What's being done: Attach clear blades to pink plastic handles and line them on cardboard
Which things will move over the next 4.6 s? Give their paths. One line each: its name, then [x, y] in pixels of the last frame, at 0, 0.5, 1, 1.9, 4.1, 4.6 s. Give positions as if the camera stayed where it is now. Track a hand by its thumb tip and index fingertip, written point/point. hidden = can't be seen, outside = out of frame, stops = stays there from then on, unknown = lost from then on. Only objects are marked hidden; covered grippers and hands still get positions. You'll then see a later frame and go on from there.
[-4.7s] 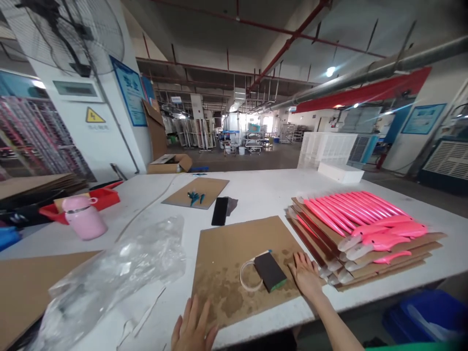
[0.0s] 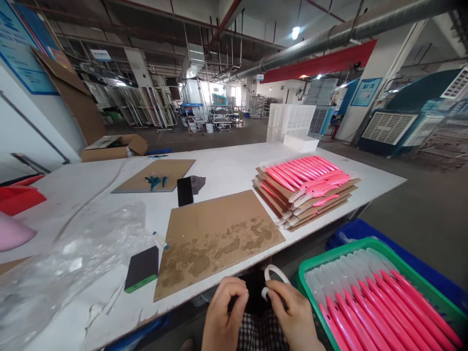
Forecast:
roll of masking tape: [276, 282] [276, 284] [255, 273] [246, 238] stops
pink lure with clear blade: hidden hidden hidden hidden [257, 229] [258, 218]
left hand: [245, 295]/[248, 300] [256, 296]/[259, 302] [250, 280]/[246, 291] unknown
right hand: [273, 290]/[265, 285] [270, 297]/[263, 302] [261, 283]/[257, 286] [289, 212]/[282, 200] [235, 208]/[238, 203] [256, 231]/[249, 219]

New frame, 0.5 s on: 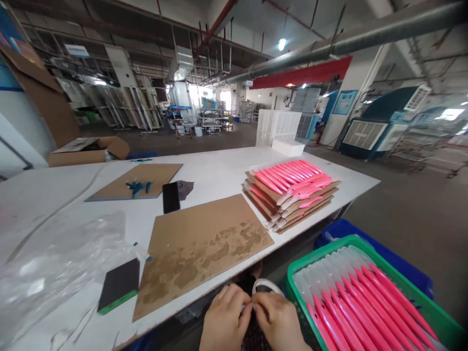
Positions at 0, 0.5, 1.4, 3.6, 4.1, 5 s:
roll of masking tape: [266, 288] [245, 278] [235, 243] stops
pink lure with clear blade: hidden hidden hidden [241, 231] [237, 225] [204, 329]
pink lure with clear blade: hidden hidden hidden [247, 233] [248, 222] [247, 225]
left hand: [246, 302]/[248, 308] [239, 286]/[236, 298] unknown
right hand: [260, 302]/[252, 307] [250, 289]/[246, 292] [277, 215]/[270, 203] [225, 212]/[227, 207] [246, 235]/[239, 223] [204, 290]/[194, 288]

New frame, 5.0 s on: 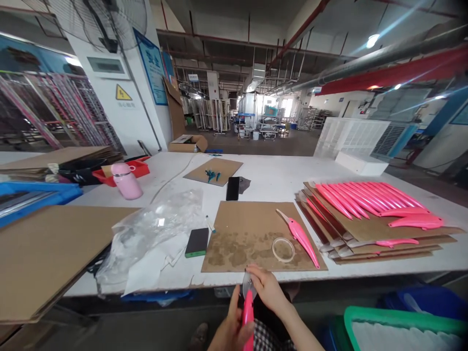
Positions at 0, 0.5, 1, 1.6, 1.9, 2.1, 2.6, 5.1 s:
left hand: [250, 318]/[236, 286] [247, 277]/[251, 258] [248, 275]/[251, 276] [249, 278]/[252, 279] [247, 278]/[253, 277] [247, 275]/[251, 272] [249, 276]/[254, 280] unknown
right hand: [253, 277]/[244, 270] [258, 281]/[248, 276] [258, 278]/[252, 281] [258, 279]/[251, 280] [258, 278]/[252, 280] [258, 278]/[253, 280] [256, 276]/[253, 269] unknown

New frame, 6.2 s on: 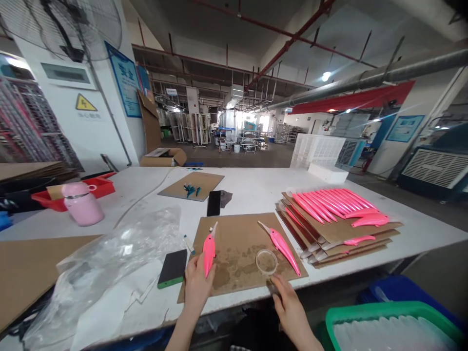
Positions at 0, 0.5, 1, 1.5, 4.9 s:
roll of masking tape: [266, 261] [257, 285] [266, 297] [274, 303] [270, 256]
left hand: [211, 264]/[206, 256] [239, 314]/[239, 288] [254, 311]/[257, 319] [258, 316]/[262, 313] unknown
right hand: [277, 299]/[269, 282] [261, 295]/[258, 301] [264, 318]/[259, 303] [275, 314]/[266, 319] unknown

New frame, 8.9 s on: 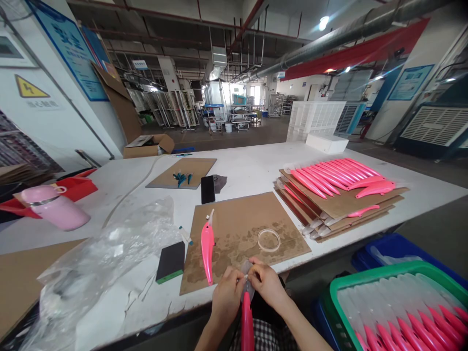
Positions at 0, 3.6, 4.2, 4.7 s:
roll of masking tape: [268, 240] [268, 240] [268, 240] [259, 275]
pink lure with clear blade: [246, 316] hidden [209, 244] [209, 244]

